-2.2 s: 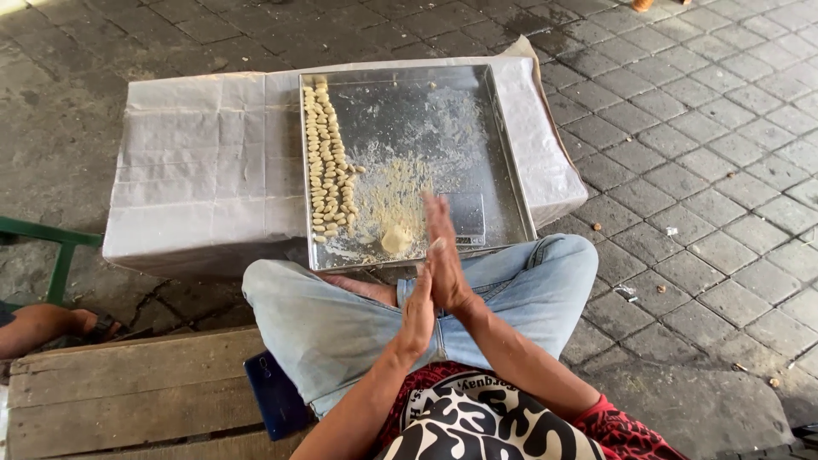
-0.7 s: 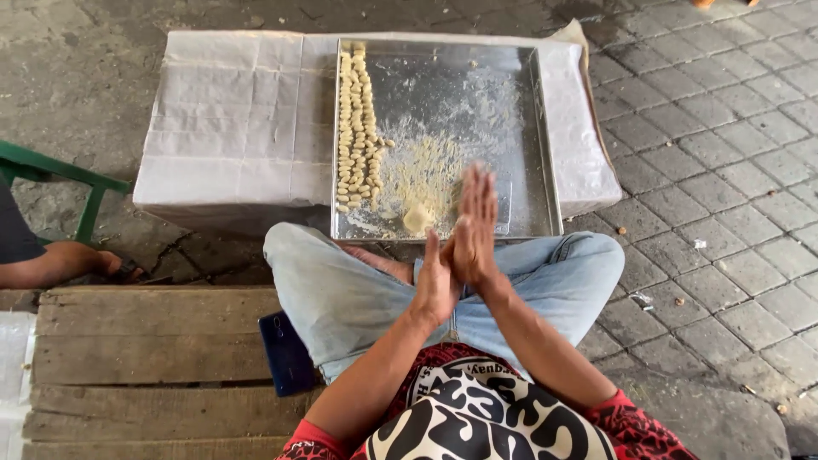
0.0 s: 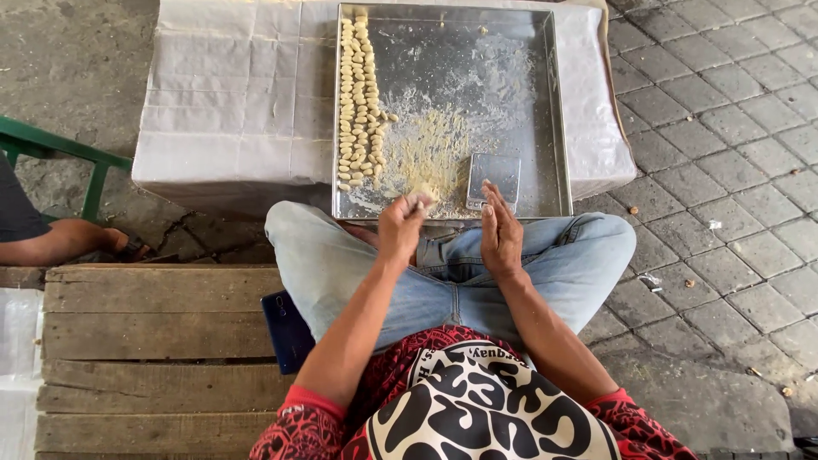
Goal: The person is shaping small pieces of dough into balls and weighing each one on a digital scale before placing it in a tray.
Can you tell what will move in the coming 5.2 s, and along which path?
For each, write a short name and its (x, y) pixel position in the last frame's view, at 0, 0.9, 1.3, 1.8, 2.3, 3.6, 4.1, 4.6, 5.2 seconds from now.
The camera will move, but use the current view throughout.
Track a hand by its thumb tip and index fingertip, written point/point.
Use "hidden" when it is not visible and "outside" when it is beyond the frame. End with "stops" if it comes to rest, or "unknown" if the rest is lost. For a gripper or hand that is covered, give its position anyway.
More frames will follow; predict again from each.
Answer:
small dough piece: (417, 201) (358, 170) hidden hidden hidden hidden hidden hidden hidden
small dough piece: hidden hidden hidden hidden hidden (459, 192) (447, 217) stops
left hand: (422, 208)/(430, 201) (372, 188)/(373, 178) (411, 184)/(401, 175) (436, 208)/(427, 188) (432, 210)/(434, 195) (445, 212)/(438, 199) (444, 221)/(440, 210) (440, 219)/(438, 214) (440, 222)/(438, 216)
right hand: (486, 209)/(483, 187) (471, 211)/(473, 195) (459, 209)/(460, 195) (431, 204)/(437, 196) (433, 209)/(439, 204) (458, 198)/(460, 191) (453, 220)/(455, 218) stops

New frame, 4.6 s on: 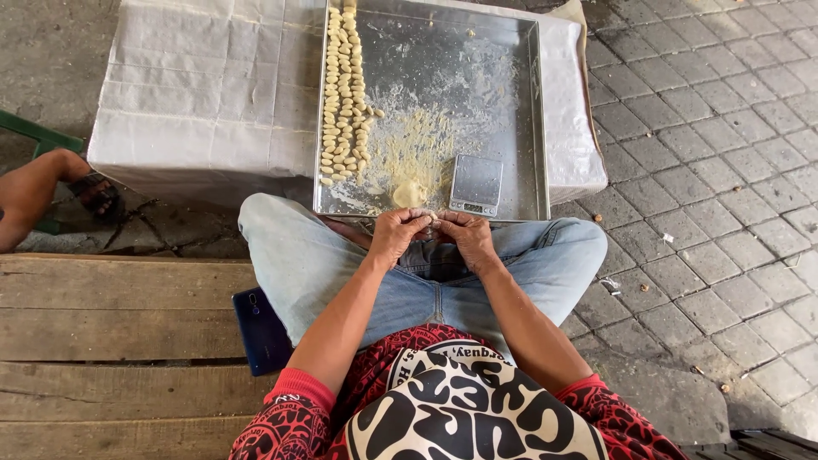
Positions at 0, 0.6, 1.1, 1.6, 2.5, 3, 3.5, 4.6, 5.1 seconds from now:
small dough piece: (433, 217) (432, 219) (434, 222) (431, 224) (427, 219) (447, 210) (466, 202) (496, 189) (496, 193)
small dough piece: hidden hidden hidden hidden hidden (414, 209) (406, 203) (397, 200) (397, 200)
left hand: (429, 218)/(427, 212) (428, 221)/(426, 215) (429, 218)/(428, 220) (426, 219)/(423, 221) (432, 222)/(424, 212) (424, 215)/(422, 207) (415, 209)/(413, 202) (405, 202)/(407, 197) (406, 204)/(407, 199)
right hand: (437, 222)/(439, 216) (439, 222)/(442, 219) (434, 225)/(442, 221) (430, 228)/(436, 219) (424, 231)/(428, 226) (444, 212)/(446, 208) (471, 201)/(474, 198) (501, 189)/(499, 183) (496, 191)/(498, 186)

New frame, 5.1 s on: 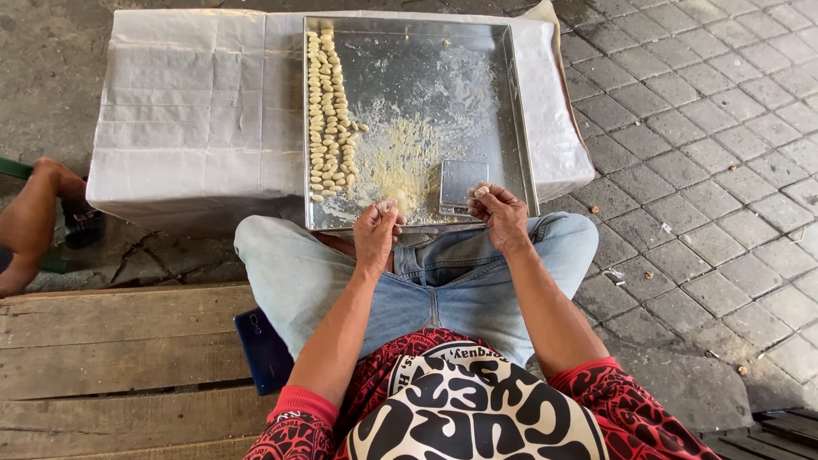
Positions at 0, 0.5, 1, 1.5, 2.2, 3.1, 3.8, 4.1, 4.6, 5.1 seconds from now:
small dough piece: (481, 192) (478, 194) (475, 187) (473, 190) (477, 192) (467, 197) (428, 221) (399, 205) (353, 202) (314, 200)
small dough piece: (385, 207) (383, 209) (387, 199) (382, 202) (379, 202) (384, 204) (419, 217) hidden hidden hidden
left hand: (394, 210)/(394, 204) (391, 211)/(394, 208) (391, 207)/(393, 198) (385, 211)/(388, 202) (383, 206)/(385, 200) (388, 210)/(388, 204) (435, 232)/(428, 217) (404, 206)/(401, 204) (339, 189)/(334, 187) (386, 198)/(380, 191)
right hand: (481, 189)/(482, 184) (478, 190)/(480, 193) (476, 186)/(480, 184) (476, 190)/(479, 183) (479, 190)/(478, 180) (465, 198)/(466, 188) (429, 221)/(437, 216) (436, 212)/(439, 212) (442, 209)/(442, 211) (421, 212)/(425, 195)

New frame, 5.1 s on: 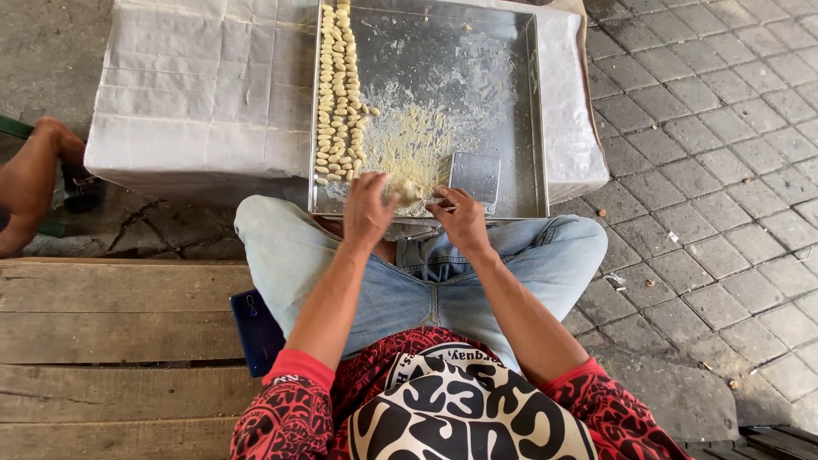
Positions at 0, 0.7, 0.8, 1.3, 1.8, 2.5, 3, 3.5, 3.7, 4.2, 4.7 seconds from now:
large lump of pale dough: (406, 192) (406, 195) (406, 194) (403, 195) (404, 198) (409, 210) stops
small dough piece: hidden hidden hidden (470, 188) (476, 187) (427, 235) (423, 228) stops
left hand: (396, 189)/(390, 180) (406, 207)/(406, 184) (404, 205)/(405, 184) (407, 207)/(406, 184) (409, 209)/(405, 186) (417, 228)/(416, 232) (417, 224)/(417, 228) (424, 228)/(424, 238) (423, 230)/(425, 241) (424, 224)/(431, 238) (430, 234)/(431, 232)
right hand: (431, 206)/(436, 188) (415, 207)/(419, 203) (411, 208)/(418, 204) (471, 192)/(472, 186) (469, 193)/(482, 182) (427, 239)/(434, 234) (425, 240)/(425, 232) (422, 241)/(424, 236) (421, 239)/(426, 234) (422, 237)/(425, 233) (434, 225)/(428, 246)

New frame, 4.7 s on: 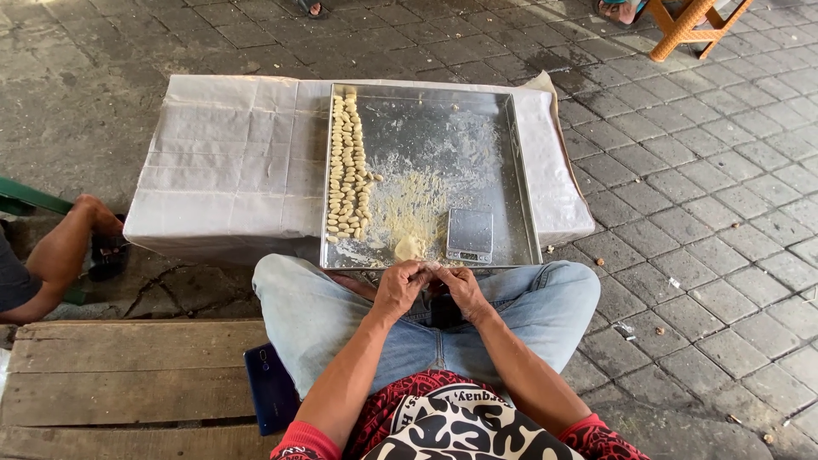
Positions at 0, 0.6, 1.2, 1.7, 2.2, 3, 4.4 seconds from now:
small dough piece: (426, 267) (427, 268) (445, 260) (448, 257) (445, 260) (441, 261) (431, 267)
left hand: (432, 272)/(433, 271) (422, 260)/(430, 287) (412, 255)/(423, 276) (410, 256)/(421, 277) (415, 256)/(422, 278) (417, 259)/(421, 279) (435, 278)/(431, 262)
right hand: (434, 264)/(431, 284) (429, 271)/(430, 266) (446, 258)/(443, 249) (445, 254)/(445, 253) (442, 262)/(444, 257) (440, 263)/(442, 253) (431, 270)/(438, 267)

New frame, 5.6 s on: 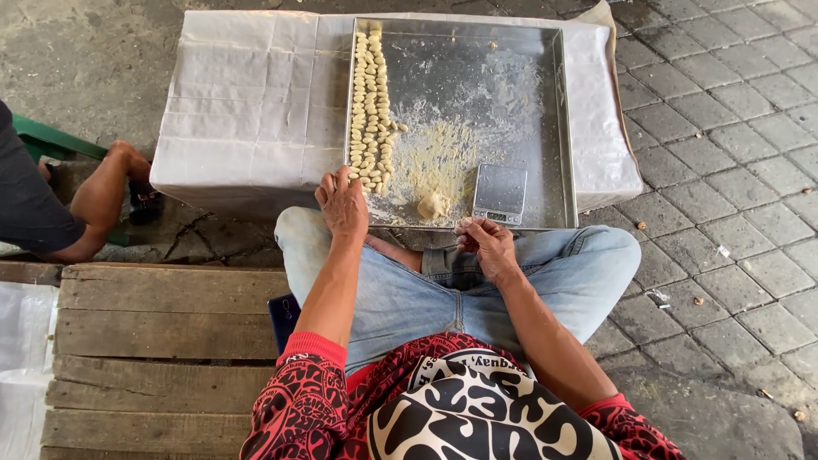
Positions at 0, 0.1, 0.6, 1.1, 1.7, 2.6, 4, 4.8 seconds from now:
small dough piece: hidden hidden hidden hidden hidden (446, 215) (437, 233) (434, 227)
left hand: (358, 190)/(358, 192) (360, 190)/(359, 193) (438, 216)/(427, 187) (435, 217)/(427, 193) (435, 212)/(427, 191) (438, 222)/(449, 193) (432, 229)/(431, 230) (435, 236)/(433, 215)
right hand: (466, 219)/(467, 223) (466, 219)/(466, 223) (462, 219)/(466, 217) (436, 210)/(437, 202) (435, 206)/(443, 204) (444, 219)/(445, 217) (435, 236)/(445, 227) (435, 244)/(434, 228)

